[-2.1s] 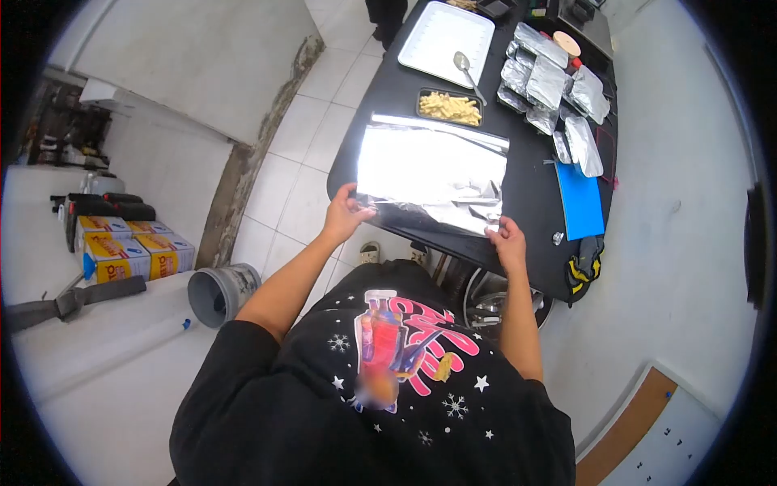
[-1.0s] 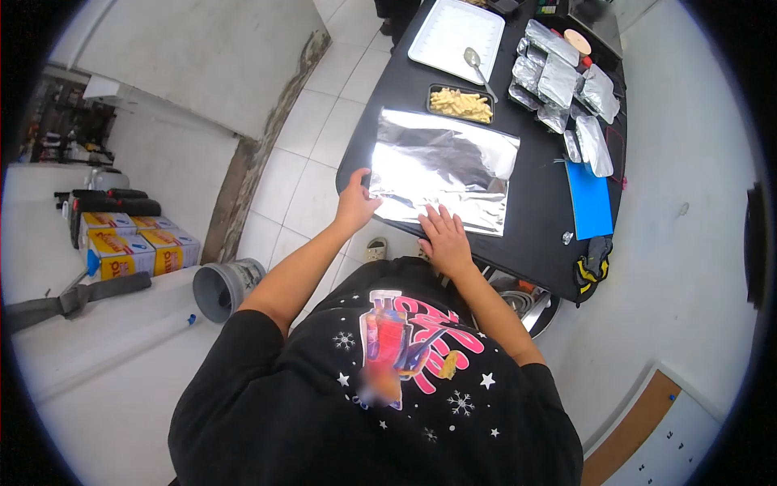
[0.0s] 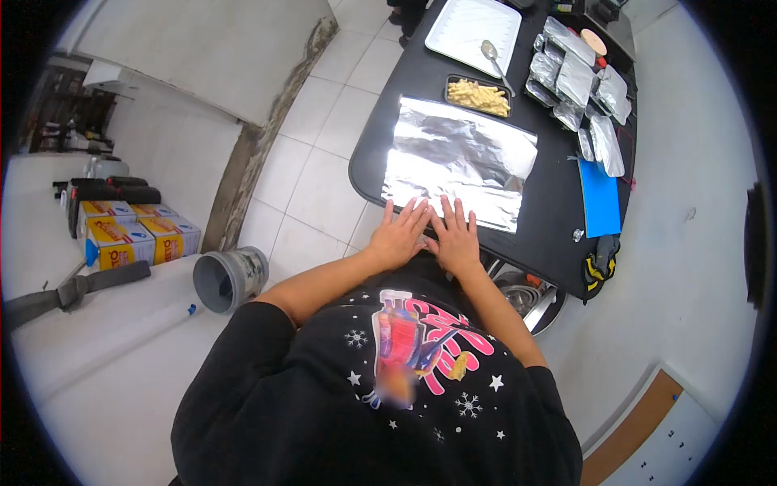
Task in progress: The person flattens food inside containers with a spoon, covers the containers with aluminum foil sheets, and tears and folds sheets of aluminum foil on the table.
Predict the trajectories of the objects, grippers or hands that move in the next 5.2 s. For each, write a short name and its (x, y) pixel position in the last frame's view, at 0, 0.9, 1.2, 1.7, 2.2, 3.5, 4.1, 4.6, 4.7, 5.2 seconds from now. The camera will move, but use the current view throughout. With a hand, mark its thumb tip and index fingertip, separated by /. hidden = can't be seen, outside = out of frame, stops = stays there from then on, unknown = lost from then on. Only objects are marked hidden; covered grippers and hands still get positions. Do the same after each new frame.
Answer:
aluminum foil sheet: (460, 169) (460, 170) (461, 171) (459, 171) (459, 173) (451, 266) (445, 272) (446, 272) (447, 273) (445, 263)
left hand: (422, 246)/(427, 211) (420, 244)/(422, 204) (421, 248)/(424, 205) (385, 227)/(384, 193) (407, 116)/(403, 90) (376, 300)/(388, 296) (513, 230)/(504, 216) stops
right hand: (429, 241)/(432, 208) (468, 246)/(487, 214) (497, 250)/(526, 222) (440, 244)/(454, 212) (438, 246)/(454, 212) (497, 282)/(498, 284) (478, 305)/(472, 304) (473, 307)/(465, 305) (474, 308)/(466, 305) (460, 302)/(449, 297)

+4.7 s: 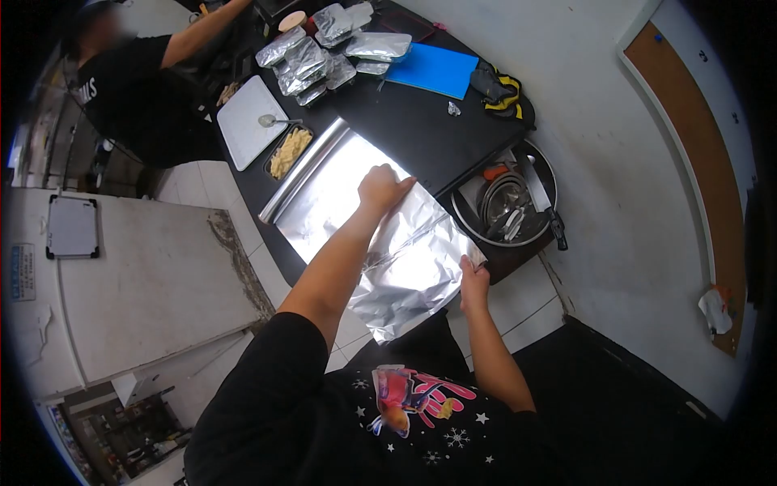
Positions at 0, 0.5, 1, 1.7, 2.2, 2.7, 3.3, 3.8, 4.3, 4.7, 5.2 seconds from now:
aluminum foil roll: (302, 169) (302, 169) (302, 169) (302, 169) (302, 169) (302, 169) (302, 169) (302, 169) (302, 169) (307, 164) (318, 167)
aluminum foil sheet: (413, 262) (404, 259) (405, 261) (393, 265) (388, 274) (391, 284) (379, 300) (382, 303) (393, 318) (447, 357) (510, 316)
left hand: (414, 181)/(390, 180) (413, 180)/(388, 183) (407, 180)/(391, 181) (372, 204)/(379, 185) (369, 203)/(376, 183) (347, 227)/(350, 204) (347, 227)/(349, 205) (346, 239)/(345, 215) (347, 239)/(346, 215) (294, 208)/(286, 190) (288, 209)/(281, 194)
right hand: (465, 255)/(461, 260) (451, 265)/(446, 271) (439, 278)/(436, 276) (425, 294)/(422, 290) (395, 314)/(400, 305) (391, 321)/(401, 310) (378, 336)/(390, 319) (376, 337)/(389, 321) (387, 352)/(400, 339) (443, 378)/(457, 368) (504, 360)/(524, 346)

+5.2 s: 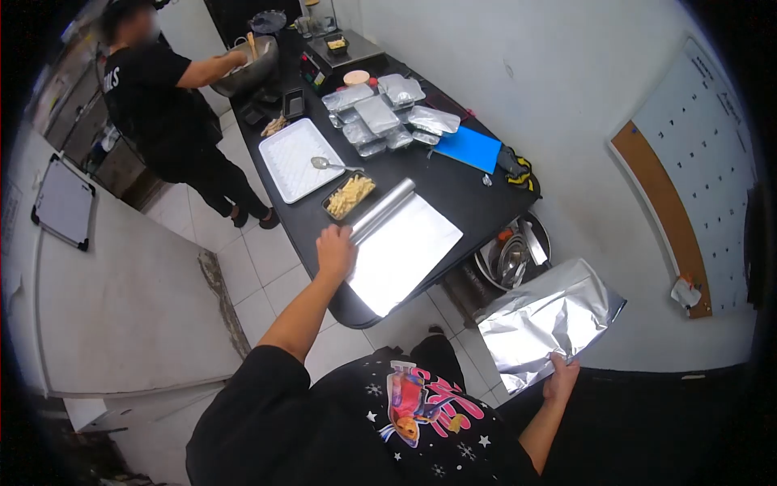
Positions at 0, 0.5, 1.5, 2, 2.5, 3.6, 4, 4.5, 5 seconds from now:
aluminum foil roll: (374, 214) (389, 237) (416, 266) (456, 190) (487, 128) (462, 134) stops
aluminum foil sheet: (549, 323) (527, 200) (523, 151) (537, 169) (552, 188) (433, 232) (435, 222) (440, 220) (413, 212)
left hand: (353, 244)/(348, 229) (382, 257)/(364, 227) (406, 276)/(394, 259) unknown
right hand: (551, 356)/(561, 344) (558, 221)/(559, 218) (561, 169)/(562, 172) unknown

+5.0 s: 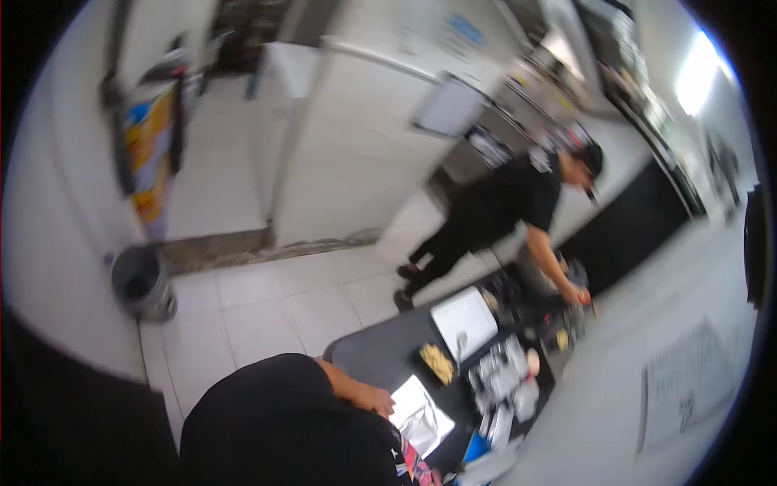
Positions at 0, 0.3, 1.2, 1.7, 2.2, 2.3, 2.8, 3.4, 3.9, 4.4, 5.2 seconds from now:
aluminum foil sheet: (419, 417) (421, 415) (415, 425) (399, 429) (412, 418) (413, 417) (399, 434) (415, 427) stops
left hand: (373, 416)/(382, 420) (380, 421)/(388, 423) (384, 404)/(399, 419) (364, 407)/(378, 418) (384, 405)/(381, 402) (380, 404)/(381, 401) (373, 409)/(379, 412) (374, 407)/(378, 405) (382, 403)/(378, 401) stops
right hand: (424, 471)/(434, 466) (415, 470)/(430, 464) (416, 472)/(435, 454) (410, 463)/(409, 454) (422, 451)/(421, 451) (423, 450)/(422, 451) (394, 468)/(398, 457) (408, 465)/(409, 460) (424, 456)/(420, 461) (422, 461)/(416, 468) (422, 457)/(419, 462)

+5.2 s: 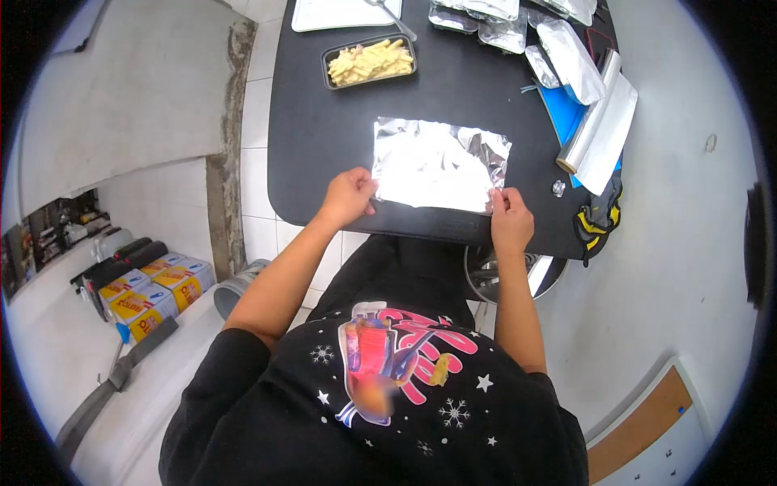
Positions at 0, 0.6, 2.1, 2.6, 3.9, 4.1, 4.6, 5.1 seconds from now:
aluminum foil sheet: (439, 165) (438, 164) (438, 170) (436, 171) (428, 146) (426, 145) (423, 151) (423, 161)
left hand: (376, 184)/(372, 189) (375, 177)/(367, 176) (408, 188)/(411, 156) (393, 206)/(408, 158) (402, 235)/(422, 191) (400, 238)/(418, 193) (354, 177)/(349, 151) (381, 138)/(382, 126)
right hand: (495, 192)/(500, 199) (414, 183)/(413, 151) (483, 177)/(494, 150) (434, 194)/(436, 167) (424, 214)/(428, 184) (464, 203)/(475, 177) (480, 201)/(498, 174) unknown

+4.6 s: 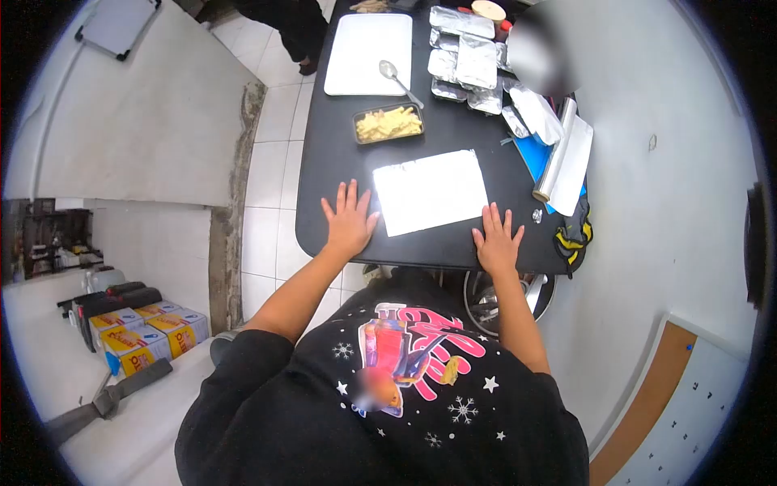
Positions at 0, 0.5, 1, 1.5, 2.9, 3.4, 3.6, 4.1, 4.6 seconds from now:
aluminum foil sheet: (431, 192) (430, 202) (428, 192) (459, 208) (460, 228) stops
left hand: (376, 214)/(372, 193) (396, 185)/(396, 176) (404, 194)/(399, 176) (438, 225)/(427, 204) (480, 187)/(464, 181) (481, 184)/(466, 181) (482, 184)/(466, 181) (481, 184)/(466, 180) (467, 213)/(472, 196)

